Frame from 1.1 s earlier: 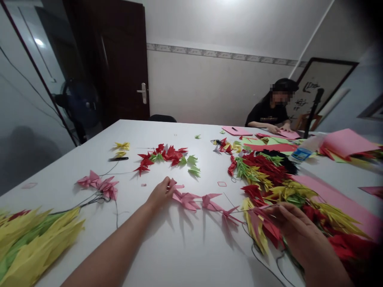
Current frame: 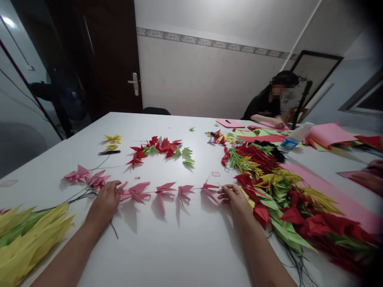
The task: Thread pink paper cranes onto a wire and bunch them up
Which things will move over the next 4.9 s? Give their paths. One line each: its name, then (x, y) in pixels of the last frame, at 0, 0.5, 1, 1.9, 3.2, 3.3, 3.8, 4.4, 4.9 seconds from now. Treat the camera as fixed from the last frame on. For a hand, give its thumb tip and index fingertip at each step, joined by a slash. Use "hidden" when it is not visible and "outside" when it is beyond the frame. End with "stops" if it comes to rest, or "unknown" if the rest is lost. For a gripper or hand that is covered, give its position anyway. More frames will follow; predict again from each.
pink paper cranes threaded on a wire: (165, 191) (165, 190) (164, 191) (160, 178) stops
left hand: (121, 189)/(123, 184) (130, 202)/(121, 184) (135, 193)/(126, 183) (135, 184)/(124, 174) (192, 187)/(180, 171) (201, 188)/(188, 170) (179, 195)/(171, 175) (147, 187)/(137, 172) (169, 189)/(161, 174)
right hand: (222, 186)/(224, 189) (219, 186)/(222, 190) (216, 179)/(218, 183) (211, 172)/(213, 175) stops

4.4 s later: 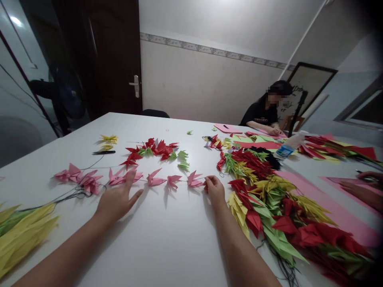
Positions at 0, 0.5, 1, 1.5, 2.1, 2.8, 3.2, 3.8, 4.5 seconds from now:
left hand: (138, 189)/(129, 173) (160, 192)/(154, 176) (191, 190)/(180, 172) (159, 189)/(158, 188) (113, 178)/(112, 179) (112, 178)/(108, 179) unknown

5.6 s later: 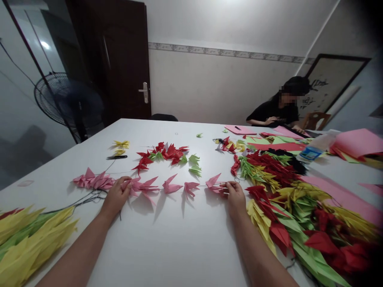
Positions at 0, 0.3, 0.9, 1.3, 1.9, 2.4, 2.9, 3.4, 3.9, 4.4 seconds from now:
left hand: (131, 182)/(131, 179) (129, 180)/(132, 177) (125, 176)/(127, 170) (137, 182)/(134, 174) (136, 183)/(138, 181) (134, 171)/(136, 173) (138, 173)/(136, 172) (132, 170)/(134, 165) (130, 170)/(134, 167) (140, 173)/(140, 171)

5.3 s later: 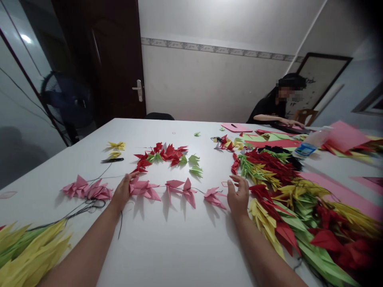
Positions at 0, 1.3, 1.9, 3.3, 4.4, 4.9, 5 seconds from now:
pink paper cranes threaded on a wire: hidden (175, 187) (173, 187) (168, 190) (172, 195) stops
right hand: (231, 181)/(230, 178) (144, 198)/(145, 182) (156, 193)/(151, 192) (213, 193)/(210, 182) (226, 185)/(223, 184) stops

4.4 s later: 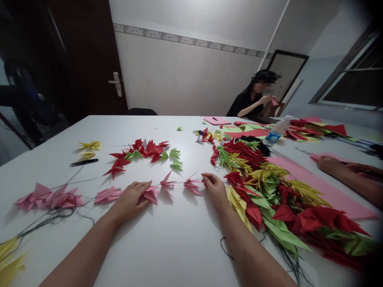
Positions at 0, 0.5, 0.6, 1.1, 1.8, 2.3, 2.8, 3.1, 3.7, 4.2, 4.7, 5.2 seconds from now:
pink paper cranes threaded on a wire: (151, 193) (150, 191) (150, 191) (157, 186) (145, 191) (148, 189) (147, 190) (148, 190) (152, 193) (155, 189) (155, 189) (157, 185)
left hand: (145, 197)/(152, 182) (147, 195)/(150, 185) (148, 196)/(149, 184) (161, 187)/(164, 178) (168, 183)/(168, 173) (187, 191)/(188, 180) (196, 194)/(187, 176) (137, 196)/(130, 175) (107, 202)/(108, 191) (108, 192)/(110, 187) (111, 190)/(110, 190) (113, 188)/(113, 183)
right hand: (203, 177)/(202, 175) (204, 177)/(202, 175) (203, 179)/(201, 176) (202, 179)/(199, 178) (201, 180)/(198, 178) (202, 180)/(199, 177) (201, 179)/(199, 178) (203, 178)/(201, 176) (208, 175)/(208, 174) (212, 175)/(212, 174) unknown

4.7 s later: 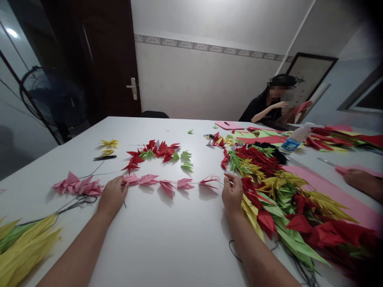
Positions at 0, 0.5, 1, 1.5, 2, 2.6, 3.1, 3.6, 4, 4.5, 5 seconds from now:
pink paper cranes threaded on a wire: (166, 187) (168, 184) (168, 185) (167, 184) (155, 180) (153, 182) (152, 180) (150, 180) (148, 184) stops
left hand: (127, 183)/(127, 183) (129, 182)/(129, 178) (126, 181)/(125, 182) (124, 179)/(124, 174) (125, 179)/(125, 173) (121, 178)/(121, 177) (121, 175)/(119, 177) (130, 180)/(130, 178) (135, 187)/(130, 185) (140, 197)/(139, 187) (139, 196)/(140, 182)

